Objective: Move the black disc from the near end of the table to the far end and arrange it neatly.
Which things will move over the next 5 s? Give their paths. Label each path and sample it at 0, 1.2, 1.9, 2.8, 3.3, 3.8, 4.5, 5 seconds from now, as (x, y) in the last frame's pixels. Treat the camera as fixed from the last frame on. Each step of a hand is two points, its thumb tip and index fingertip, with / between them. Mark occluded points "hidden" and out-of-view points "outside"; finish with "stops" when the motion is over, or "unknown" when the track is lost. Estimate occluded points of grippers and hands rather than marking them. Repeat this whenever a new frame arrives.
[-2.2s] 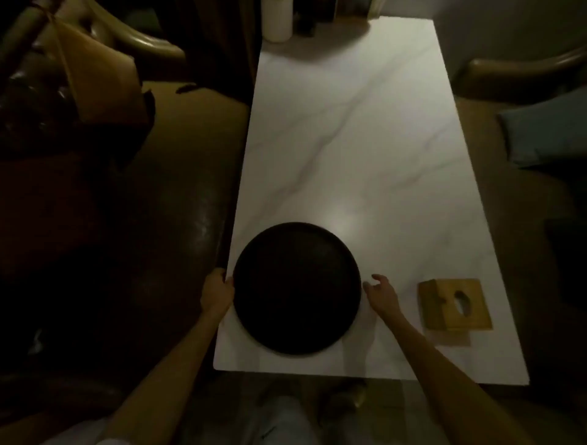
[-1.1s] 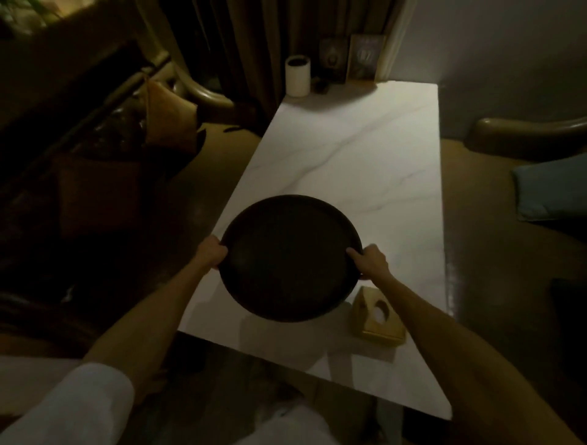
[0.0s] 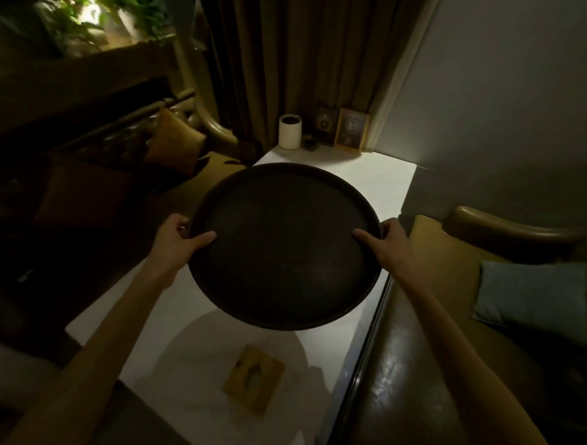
black round tray: (285, 246) (265, 190) (309, 156) (342, 142) (336, 163) (336, 170) stops
left hand: (214, 234)/(197, 224) (215, 202)/(196, 210) (268, 161)/(254, 165) (321, 140)/(309, 146) (317, 169)/(306, 173) (314, 173)/(307, 174) (316, 172)/(301, 174) unknown
right hand: (356, 229)/(376, 230) (299, 158)/(308, 156) (339, 131)/(347, 131) (365, 129)/(372, 131) (357, 150)/(363, 151) (355, 159)/(362, 161) (355, 163)/(368, 160) (356, 162)/(363, 155)

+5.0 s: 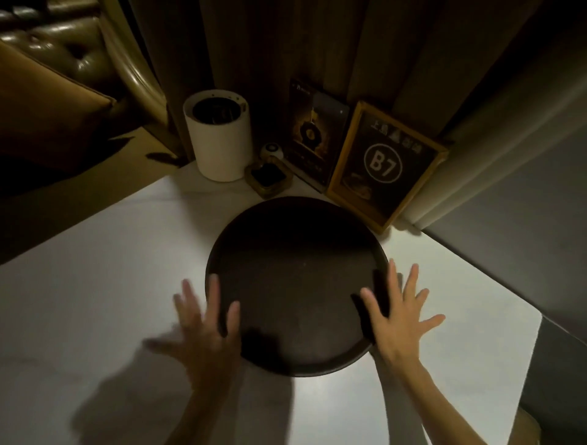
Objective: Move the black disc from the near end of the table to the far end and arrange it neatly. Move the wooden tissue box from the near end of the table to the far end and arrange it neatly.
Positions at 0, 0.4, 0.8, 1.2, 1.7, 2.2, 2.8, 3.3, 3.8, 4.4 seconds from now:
black round tray: (298, 286) (298, 288) (298, 287) (298, 283) (301, 279) (290, 276) stops
right hand: (363, 288)/(391, 262) (351, 323)/(344, 307) (358, 323)/(349, 297) (342, 328)/(342, 306) (344, 327)/(345, 303) (301, 349)/(300, 348) unknown

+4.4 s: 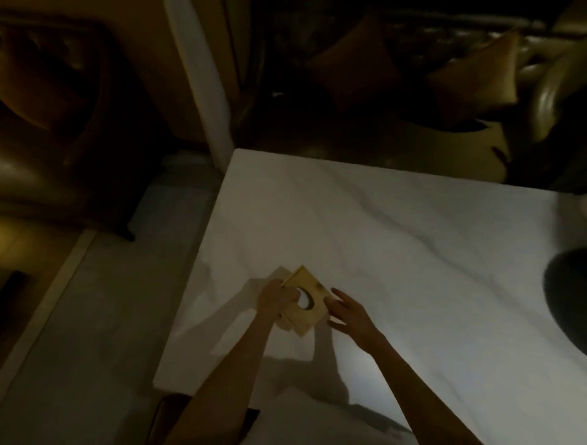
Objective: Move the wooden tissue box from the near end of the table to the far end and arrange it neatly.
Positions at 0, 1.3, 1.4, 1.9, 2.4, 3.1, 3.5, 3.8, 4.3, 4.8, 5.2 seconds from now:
wooden tissue box: (303, 300) outside outside outside outside outside outside outside outside outside outside
left hand: (300, 296)/(294, 293) outside outside outside outside outside outside outside outside outside outside
right hand: (327, 300)/(332, 292) outside outside outside outside outside outside outside outside outside outside

